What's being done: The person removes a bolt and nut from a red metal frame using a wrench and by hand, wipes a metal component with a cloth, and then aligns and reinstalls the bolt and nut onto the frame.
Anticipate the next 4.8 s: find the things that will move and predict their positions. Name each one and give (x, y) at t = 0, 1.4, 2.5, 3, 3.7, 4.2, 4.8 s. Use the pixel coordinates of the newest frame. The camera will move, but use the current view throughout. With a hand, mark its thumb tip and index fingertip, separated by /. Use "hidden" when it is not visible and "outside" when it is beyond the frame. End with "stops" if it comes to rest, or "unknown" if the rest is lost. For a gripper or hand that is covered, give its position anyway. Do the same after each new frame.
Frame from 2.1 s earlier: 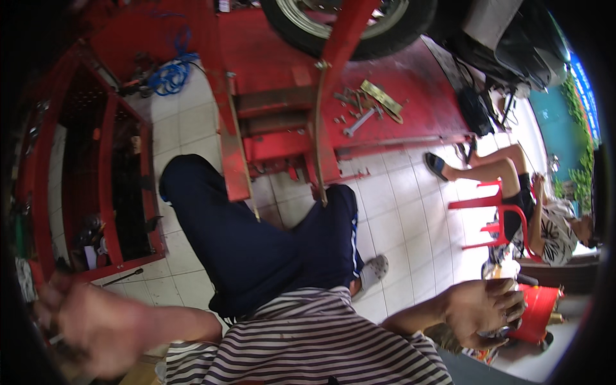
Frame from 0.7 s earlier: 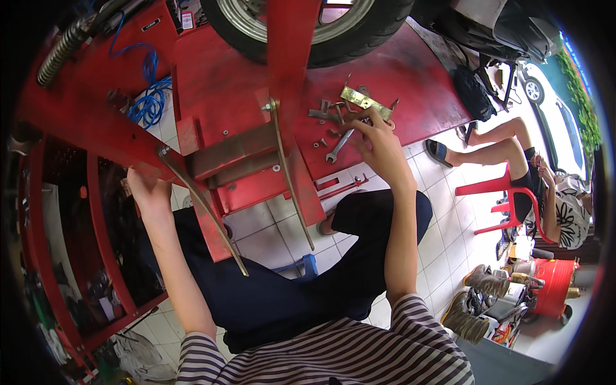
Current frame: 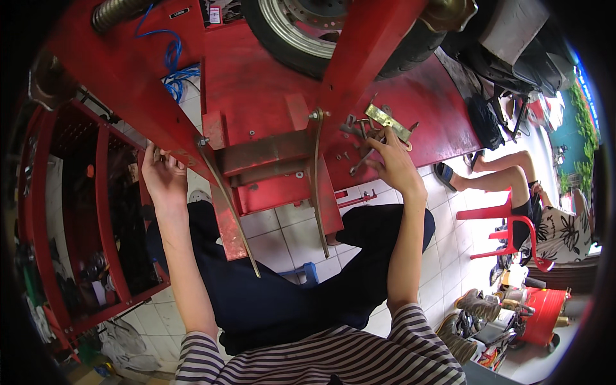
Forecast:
threaded clamp screw with brass handwheel: (445, 12) (445, 12) (445, 12) (385, 2) (413, 45) (391, 49) (386, 53)
left hand: (152, 142)/(158, 139) (163, 140)/(166, 145) (123, 152)/(129, 151) (63, 39)/(117, 33) unknown
right hand: (369, 164)/(367, 144) (366, 164)/(365, 151) (353, 156)/(351, 143) outside/(411, 24) (454, 16)/outside outside (543, 52)/(492, 49)

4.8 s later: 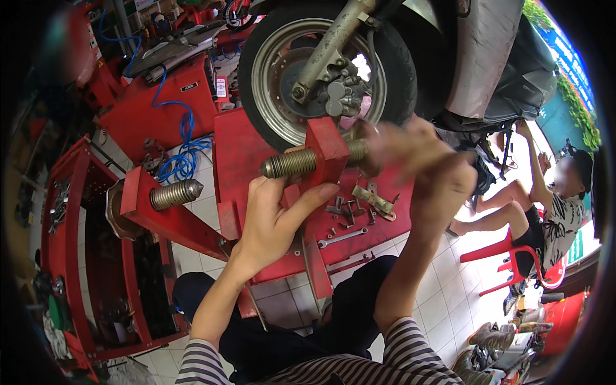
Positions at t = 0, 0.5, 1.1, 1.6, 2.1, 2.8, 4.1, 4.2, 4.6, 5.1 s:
threaded clamp screw with brass handwheel: (354, 152) (362, 151) (360, 154) (355, 150) (362, 150) (363, 151) (367, 147) (365, 147) (367, 145) (386, 133)
left hand: (330, 193)/(323, 167) (335, 195)/(327, 163) (334, 204)/(325, 159) (331, 206)/(323, 163) (333, 200)/(322, 164) (329, 207)/(326, 169) (332, 196)/(322, 158) (329, 196)/(320, 155) (328, 195)/(319, 152) (330, 189)/(330, 155)
right hand: (454, 162)/(409, 171) (478, 148)/(423, 154) (482, 147)/(432, 142) (469, 137)/(403, 109) (502, 157)/(450, 156) (487, 158)/(446, 158) (505, 161)/(451, 131) (454, 127)/(411, 88) (479, 135)/(417, 108) (499, 137)/(441, 98)

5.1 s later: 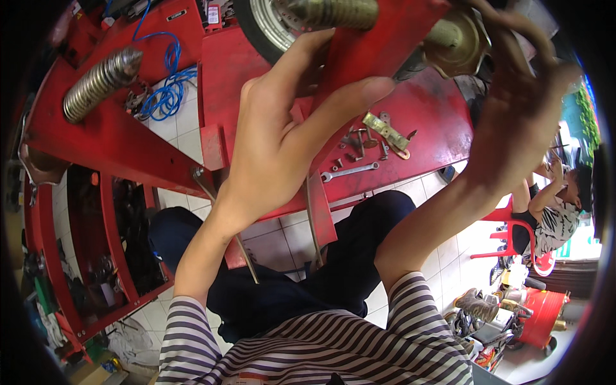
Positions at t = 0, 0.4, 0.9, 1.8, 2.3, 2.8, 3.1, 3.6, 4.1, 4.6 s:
threaded clamp screw with brass handwheel: (441, 34) (444, 34) (439, 30) (436, 31) (428, 38) (428, 34) (420, 32) (435, 33) (429, 33) (418, 37)
left hand: (364, 87)/(361, 46) (360, 83)/(360, 45) (349, 66)/(356, 39) (362, 104)/(346, 44) (360, 103)/(343, 43) (357, 102)/(341, 41) (352, 97)/(333, 37) (360, 101)/(345, 40) (356, 101)/(340, 41) (352, 102)/(334, 42)
right hand: (575, 88)/(511, 18) (567, 79)/(525, 20) (561, 88)/(523, 36) unknown

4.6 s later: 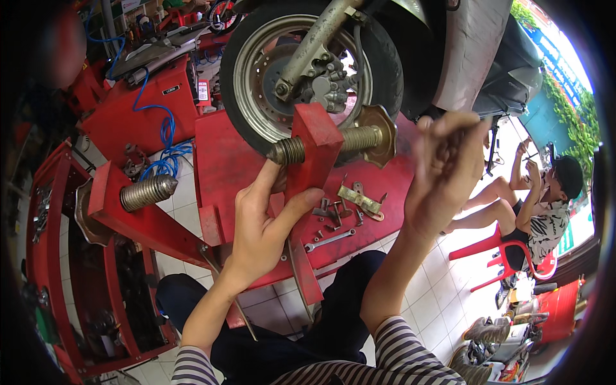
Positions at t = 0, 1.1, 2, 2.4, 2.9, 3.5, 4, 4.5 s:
left hand: (316, 194)/(301, 146) (320, 192)/(306, 146) (321, 192)/(310, 148) (322, 195)/(310, 151) (323, 196)/(310, 152) (317, 192)/(304, 148) (320, 193)/(309, 154) (320, 192)/(310, 158)
right hand: (489, 129)/(430, 121) (451, 99)/(390, 86) (457, 97)/(387, 80) (449, 102)/(406, 114) (483, 119)/(433, 106) (474, 122)/(403, 95) (463, 108)/(395, 86) (463, 105)/(394, 88)

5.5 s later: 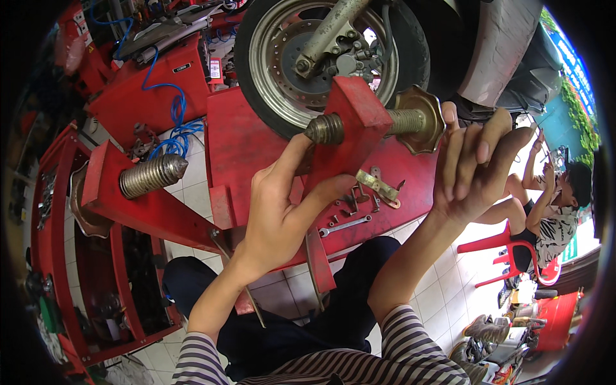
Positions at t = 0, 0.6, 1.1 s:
right hand: (527, 133)/(486, 151) (521, 143)/(465, 109) (531, 171)/(462, 150)

